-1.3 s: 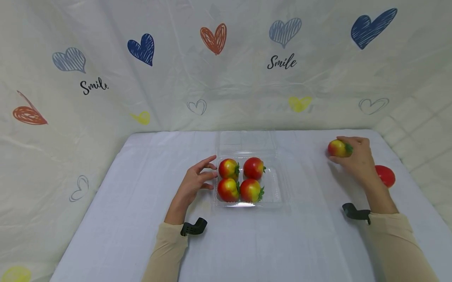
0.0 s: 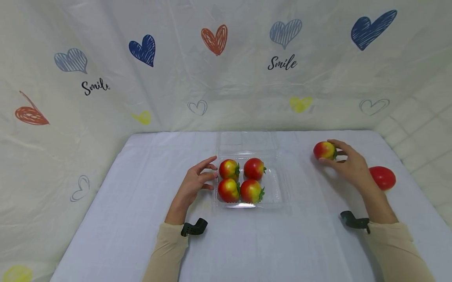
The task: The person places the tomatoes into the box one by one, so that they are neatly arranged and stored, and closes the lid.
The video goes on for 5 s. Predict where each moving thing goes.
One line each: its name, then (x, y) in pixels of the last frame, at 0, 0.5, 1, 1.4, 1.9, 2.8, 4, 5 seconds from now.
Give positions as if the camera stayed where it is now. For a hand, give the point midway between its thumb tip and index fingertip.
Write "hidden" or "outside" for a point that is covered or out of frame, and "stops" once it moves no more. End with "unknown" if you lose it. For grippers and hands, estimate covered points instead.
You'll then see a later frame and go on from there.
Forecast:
red and yellow tomato: (324, 151) (315, 150) (310, 151) (306, 151) (297, 154) (284, 159) (274, 164) (269, 168)
right hand: (332, 149) (322, 149) (317, 150) (313, 149) (303, 152) (291, 157) (280, 163) (275, 168)

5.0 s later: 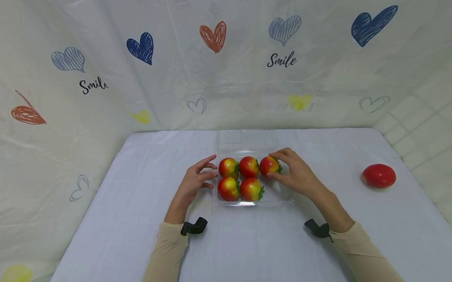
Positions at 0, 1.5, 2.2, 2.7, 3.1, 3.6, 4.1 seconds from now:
right hand: (275, 167) (280, 163) (296, 160) (308, 159) (320, 158) (335, 158) (357, 159)

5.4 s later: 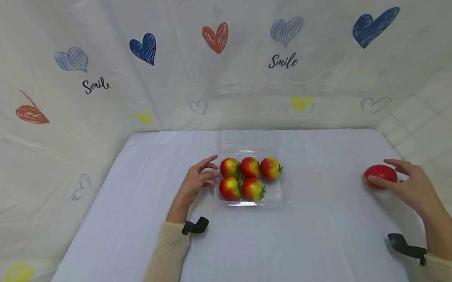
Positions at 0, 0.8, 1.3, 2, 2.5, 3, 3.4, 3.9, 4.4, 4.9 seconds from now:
large red and yellow tomato: (381, 175) (374, 171) (373, 167) (353, 164) (341, 165) (332, 164) (325, 166) (314, 167) (305, 165) (298, 167)
right hand: (390, 169) (385, 168) (383, 165) (353, 163) (340, 163) (336, 160) (327, 164) (315, 166) (309, 165) (302, 166)

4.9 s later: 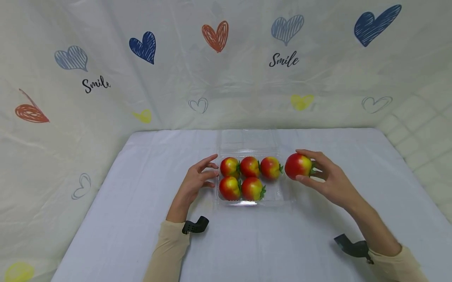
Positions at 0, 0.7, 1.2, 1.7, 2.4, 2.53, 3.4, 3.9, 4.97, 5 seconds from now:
large red and yellow tomato: (298, 167) (288, 176) (279, 181) (276, 185) (275, 187) stops
left hand: (224, 164) (223, 164) (224, 164) (224, 163) (224, 163) (224, 163) (224, 162) (222, 157) (224, 150) (224, 150)
right hand: (302, 166) (291, 175) (284, 180) (280, 185) (279, 188) (279, 188) (286, 166) (286, 154) (287, 146) (288, 146)

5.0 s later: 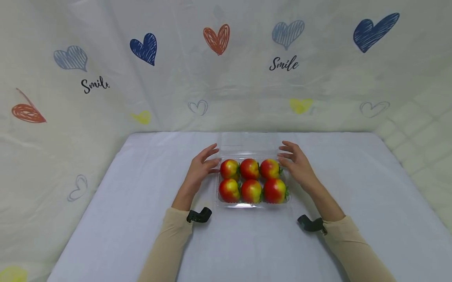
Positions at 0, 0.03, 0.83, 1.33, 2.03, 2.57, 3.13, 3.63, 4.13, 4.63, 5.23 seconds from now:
clear plastic box with hinged lid: (252, 179) (252, 179) (252, 180) (253, 181) (253, 181) (252, 180) (253, 179) (253, 179) (253, 178) (255, 172) (255, 169)
left hand: (223, 152) (224, 152) (222, 150) (224, 150) (222, 143) (221, 135) (223, 132) (223, 132) (223, 126) (224, 123) (228, 129)
right hand: (287, 149) (287, 149) (289, 146) (290, 148) (290, 147) (290, 146) (290, 143) (295, 129) (298, 125) (300, 128) (303, 135)

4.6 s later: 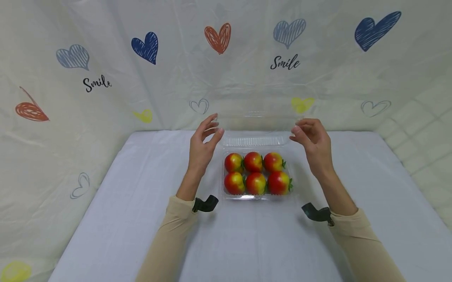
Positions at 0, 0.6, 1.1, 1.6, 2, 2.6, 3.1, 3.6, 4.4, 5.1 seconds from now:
clear plastic box with hinged lid: (256, 171) (256, 167) (256, 166) stops
left hand: (226, 122) (229, 128) (229, 135) (229, 143) (230, 150) (231, 159) (231, 163) (230, 164) (227, 168) (227, 170)
right hand: (302, 127) (304, 134) (306, 142) (305, 146) (304, 150) (300, 157) (301, 161) (300, 164) (299, 169) (298, 171)

